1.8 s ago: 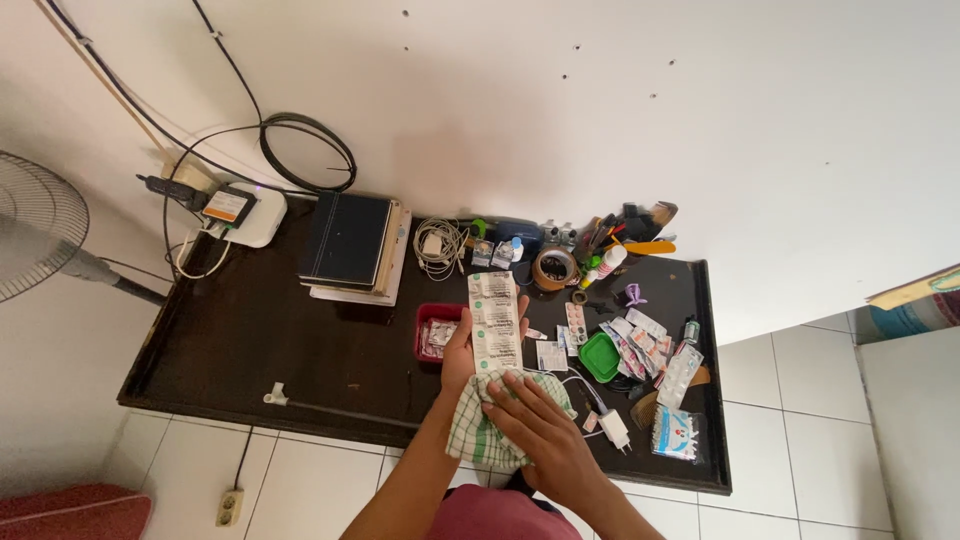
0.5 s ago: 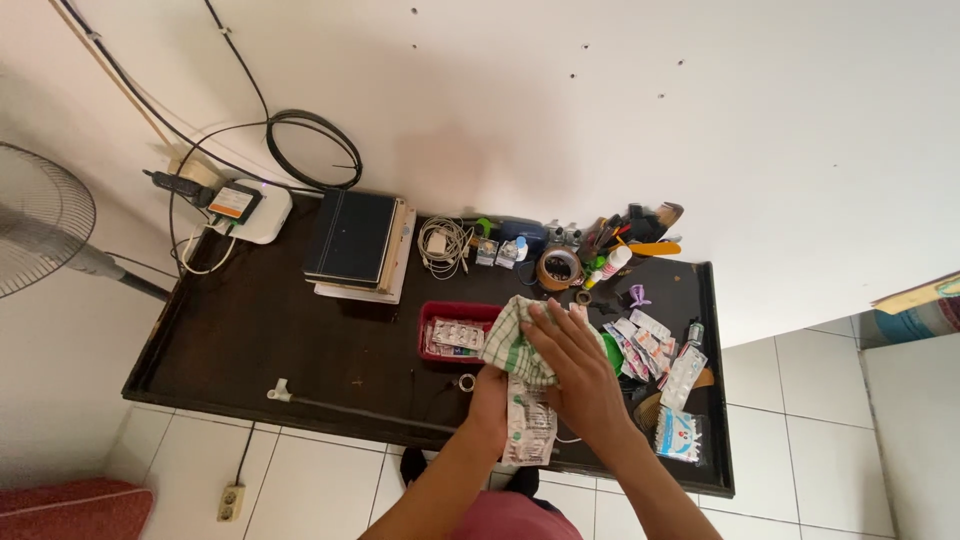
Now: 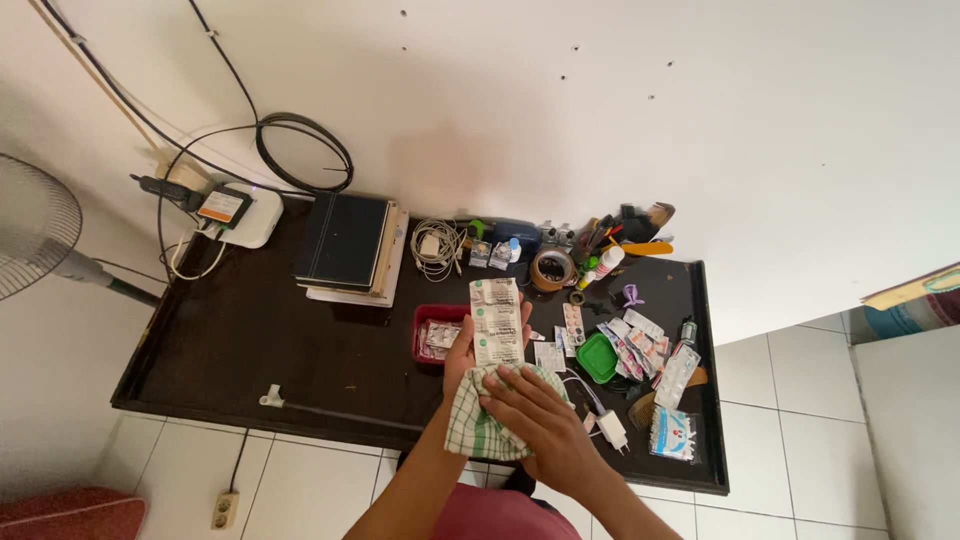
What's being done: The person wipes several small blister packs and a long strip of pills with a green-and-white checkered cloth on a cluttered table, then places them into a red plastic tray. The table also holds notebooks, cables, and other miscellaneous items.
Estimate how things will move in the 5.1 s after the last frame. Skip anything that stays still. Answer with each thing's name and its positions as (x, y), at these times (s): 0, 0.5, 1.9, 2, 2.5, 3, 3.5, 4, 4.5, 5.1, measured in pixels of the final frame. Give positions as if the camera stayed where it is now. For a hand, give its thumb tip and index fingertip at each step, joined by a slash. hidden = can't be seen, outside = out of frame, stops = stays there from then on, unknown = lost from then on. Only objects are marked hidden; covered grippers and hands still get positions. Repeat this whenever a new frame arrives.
green-and-white checkered cloth: (487, 415) (499, 358) (489, 402) (504, 368) (493, 423) (521, 343) (494, 428) (513, 372) (494, 412) (490, 424)
long white pill strip: (497, 342) (515, 415) (510, 336) (519, 425) (496, 350) (517, 404) (496, 347) (512, 318) (512, 339) (489, 346)
left hand: (469, 317)/(506, 294) (469, 323)/(519, 306) (482, 322)/(533, 312) (485, 324)/(534, 317) (469, 316)/(507, 300) (491, 323)/(535, 328) (470, 308)/(509, 293) (487, 321)/(535, 321) (483, 316)/(531, 310) (459, 310)/(499, 294)
right hand: (520, 429)/(482, 399) (524, 390)/(495, 345) (528, 421)/(488, 383) (537, 395)/(502, 352) (542, 440)/(487, 409) (559, 368)/(523, 328) (523, 437)/(484, 418) (551, 388)/(510, 357) (526, 414)/(487, 398) (540, 433)/(484, 409)

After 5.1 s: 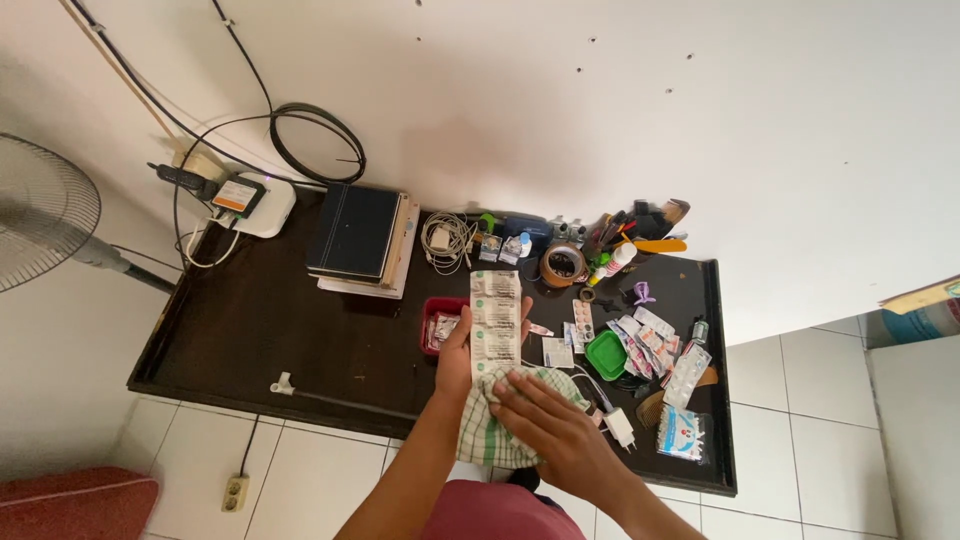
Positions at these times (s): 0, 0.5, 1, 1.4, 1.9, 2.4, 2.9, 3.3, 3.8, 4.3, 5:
green-and-white checkered cloth: (495, 422) (523, 332) (486, 422) (528, 340) (499, 395) (508, 356) (545, 353) (539, 365) (577, 341) (486, 333) (507, 356)
long white pill strip: (495, 342) (527, 392) (503, 336) (531, 400) (513, 324) (512, 293) (518, 342) (504, 346) (478, 332) (498, 283) (495, 304)
left hand: (465, 305)/(506, 290) (487, 313)/(549, 311) (471, 303)/(515, 282) (504, 318)/(544, 321) (482, 309)/(537, 299) (483, 319)/(524, 297) (483, 325)/(496, 274) (490, 315)/(525, 280) (431, 279)/(497, 276) (464, 295)/(520, 286) (461, 294)/(536, 288)
right hand: (545, 431)/(489, 406) (565, 355)/(524, 317) (511, 430)/(479, 410) (566, 369)/(528, 325) (527, 406)/(501, 375) (528, 381)/(518, 338) (530, 374)/(520, 377) (529, 370)/(522, 369) (601, 336)/(600, 317) (517, 360)/(482, 313) (558, 352)/(515, 323)

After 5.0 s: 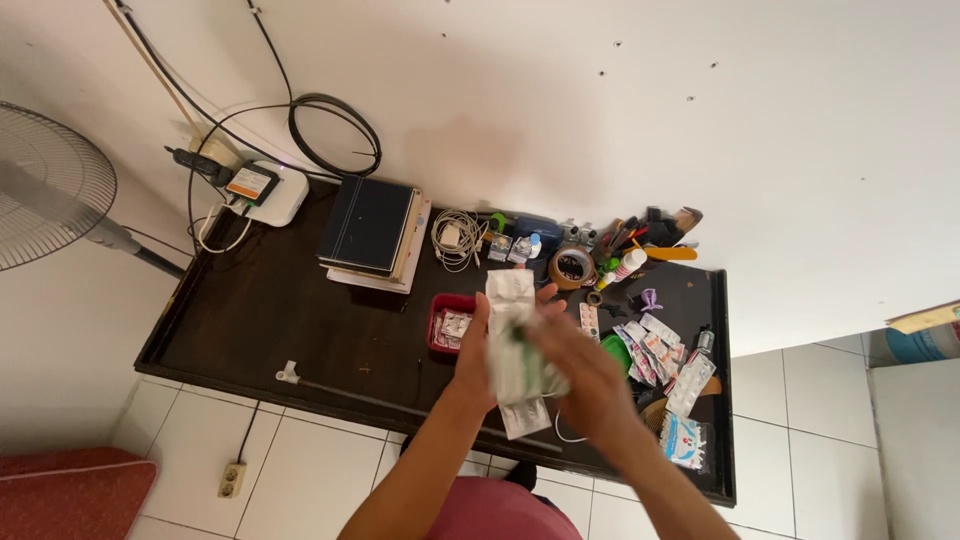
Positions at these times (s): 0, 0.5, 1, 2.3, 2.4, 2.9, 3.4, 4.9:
green-and-white checkered cloth: (522, 360) (502, 367) (524, 328) (507, 383) (508, 388) (550, 397) (565, 404) (538, 393)
long white pill strip: (511, 307) (500, 302) (542, 403) (502, 309) (499, 310) (503, 333) (527, 347) (480, 329)
left hand: (479, 296)/(554, 295) (468, 297)/(509, 270) (492, 306)/(527, 284) (470, 287)/(513, 264) (466, 284)/(507, 258) (471, 287)/(508, 259) (540, 353)/(561, 297) (441, 329)/(426, 306)
right hand: (573, 360)/(533, 328) (526, 391)/(496, 356) (535, 343)/(513, 313) (542, 403)/(503, 363) (549, 411)/(503, 372) (556, 416)/(540, 373) (570, 392)/(546, 347) (538, 374)/(534, 326)

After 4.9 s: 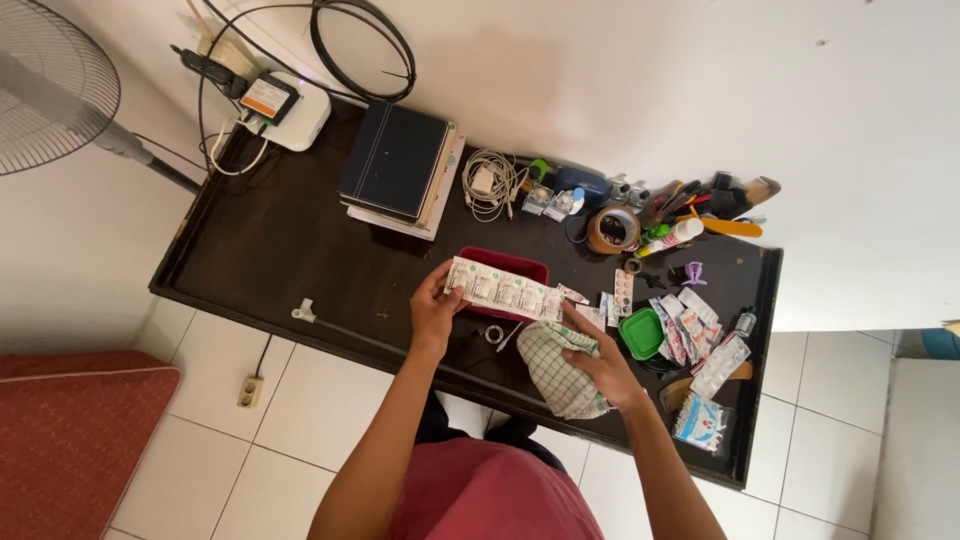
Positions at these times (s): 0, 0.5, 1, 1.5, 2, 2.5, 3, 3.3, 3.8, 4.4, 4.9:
green-and-white checkered cloth: (561, 369) (549, 338) (543, 332) (567, 311) (529, 314) (523, 314) (530, 323) (547, 310) (611, 374) (707, 386) (684, 363)
long white pill strip: (504, 289) (501, 284) (496, 286) (502, 285) (482, 280) (476, 280) (488, 279) (490, 286) stops
orange-and-white blister packs: (693, 328) (693, 328) (693, 328) (693, 328) (693, 328) (693, 328) (693, 328) (693, 328) (693, 328) (693, 328) (672, 322)
left hand: (463, 288)/(449, 261) (465, 291)/(456, 270) (466, 293)/(458, 266) (502, 300)/(501, 279) (501, 325)/(498, 298) (500, 332)/(502, 298) (495, 331)/(500, 292) (524, 296)/(526, 282) (609, 340)/(602, 333) (661, 308)/(656, 293) (669, 320)/(658, 310)
right hand: (564, 350)/(566, 298) (547, 322)/(550, 286) (540, 317)/(540, 292) (568, 305)/(564, 287) (531, 299)/(524, 289) (516, 296)/(536, 287) (541, 312)/(544, 298) (554, 302)/(556, 287) (607, 343)/(629, 360) (719, 372)/(715, 385) (697, 353)/(687, 358)

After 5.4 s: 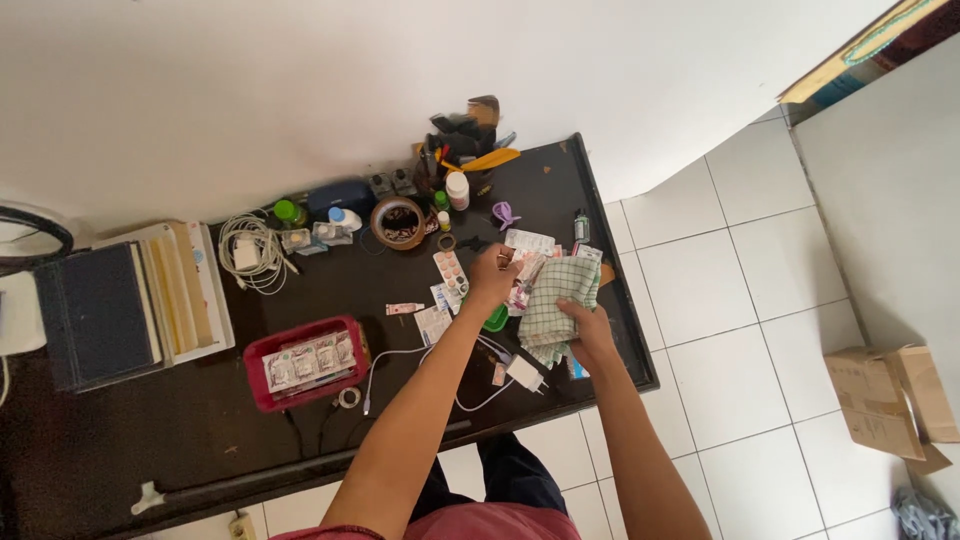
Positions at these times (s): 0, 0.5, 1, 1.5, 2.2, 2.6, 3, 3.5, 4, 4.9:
green-and-white checkered cloth: (557, 305) (478, 351) (396, 409) (320, 392) (329, 406) (327, 454) (321, 395) (319, 446) (387, 377) (302, 434)
orange-and-white blister packs: (522, 267) (415, 313) (319, 368) (323, 356) (328, 341) (340, 357) (344, 353) (349, 347) (357, 383) (313, 348)
left hand: (516, 264)/(511, 256) (431, 316)/(445, 283) (310, 352)/(317, 303) (298, 355)/(330, 309) (310, 354)/(337, 309) (304, 345)/(336, 320) (303, 353)/(345, 315) (322, 345)/(338, 320) (332, 357)/(339, 334) (288, 347)/(308, 306)
right hand: (554, 298)/(559, 287) (474, 345)/(479, 321) (387, 412)/(392, 378) (352, 408)/(286, 385) (366, 420)/(293, 400) (368, 462)/(294, 445) (360, 407)/(316, 380) (356, 452)/(301, 431) (387, 373)/(390, 351) (343, 450)/(270, 435)

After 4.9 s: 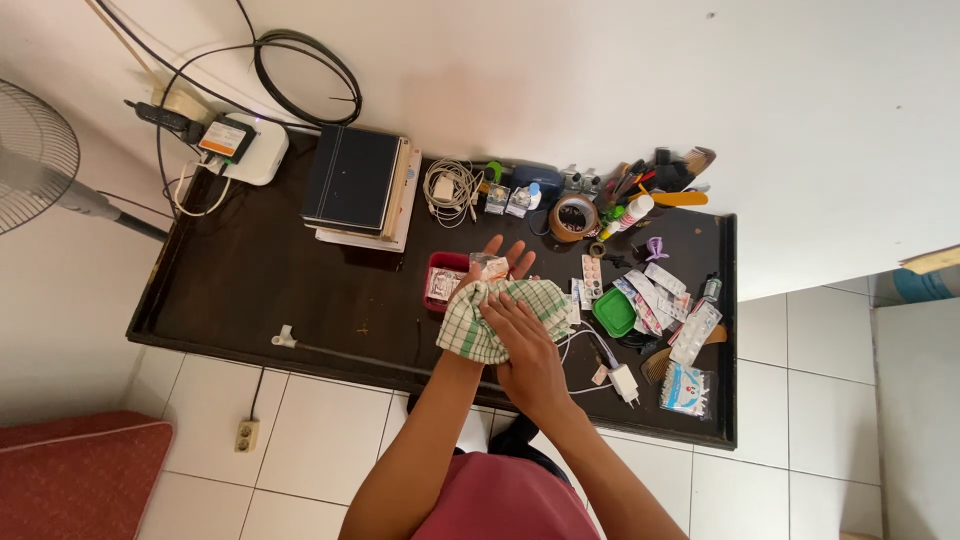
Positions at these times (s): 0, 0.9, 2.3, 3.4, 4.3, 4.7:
green-and-white checkered cloth: (492, 318) (515, 356) (500, 315) (624, 376) (666, 342) (674, 343)
orange-and-white blister packs: (489, 270) (466, 314) hidden (482, 296) stops
left hand: (470, 261)/(497, 237) (486, 312)/(479, 307) (467, 292)/(467, 264) (611, 328)/(612, 319) (636, 290)/(629, 280) (649, 281)/(651, 270)
right hand: (509, 349)/(479, 304) (525, 347)/(517, 334) (504, 304)/(500, 294) (639, 368)/(634, 364) (681, 332)/(677, 336) (686, 336)/(682, 335)

